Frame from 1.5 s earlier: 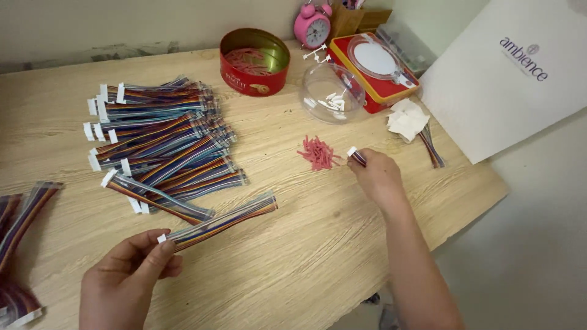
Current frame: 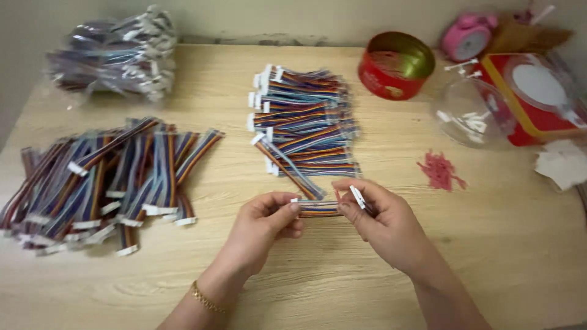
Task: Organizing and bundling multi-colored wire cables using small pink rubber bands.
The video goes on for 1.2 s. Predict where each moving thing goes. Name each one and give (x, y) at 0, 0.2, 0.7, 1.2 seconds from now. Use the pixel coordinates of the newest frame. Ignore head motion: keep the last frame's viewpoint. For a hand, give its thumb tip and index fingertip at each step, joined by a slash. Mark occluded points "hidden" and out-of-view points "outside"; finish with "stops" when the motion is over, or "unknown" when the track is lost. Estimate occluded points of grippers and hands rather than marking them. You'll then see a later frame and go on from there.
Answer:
multi-colored ribbon cable: (328, 209) (316, 206) (340, 206) (339, 207)
multi-colored ribbon cable: (365, 204) (351, 206) (320, 221) (328, 221)
small pink rubber band: (338, 196) (323, 200) hidden hidden
right hand: (342, 209)/(337, 193) (328, 209)/(322, 200) (329, 226)/(306, 188) (310, 231)/(304, 199)

